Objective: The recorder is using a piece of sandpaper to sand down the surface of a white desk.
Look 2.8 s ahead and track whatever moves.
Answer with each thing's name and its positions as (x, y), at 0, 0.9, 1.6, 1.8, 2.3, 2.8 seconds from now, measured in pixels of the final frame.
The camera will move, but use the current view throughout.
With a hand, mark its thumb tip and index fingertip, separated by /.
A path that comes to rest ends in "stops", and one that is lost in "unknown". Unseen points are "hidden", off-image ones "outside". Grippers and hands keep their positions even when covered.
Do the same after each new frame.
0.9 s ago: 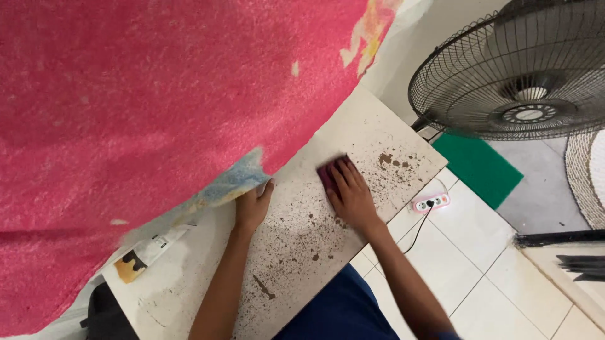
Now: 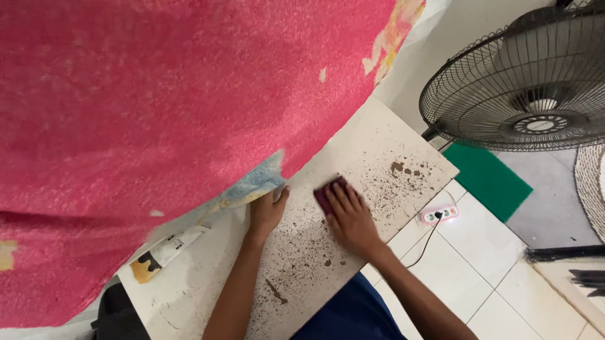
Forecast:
dark maroon sandpaper pad: (333, 195) (330, 168) (365, 132) (357, 140) (316, 215) (383, 131)
right hand: (328, 215)/(330, 190) (321, 185)/(326, 160) (355, 146)/(364, 125) (347, 156)/(355, 134) (314, 241)/(315, 212) (371, 143)/(382, 123)

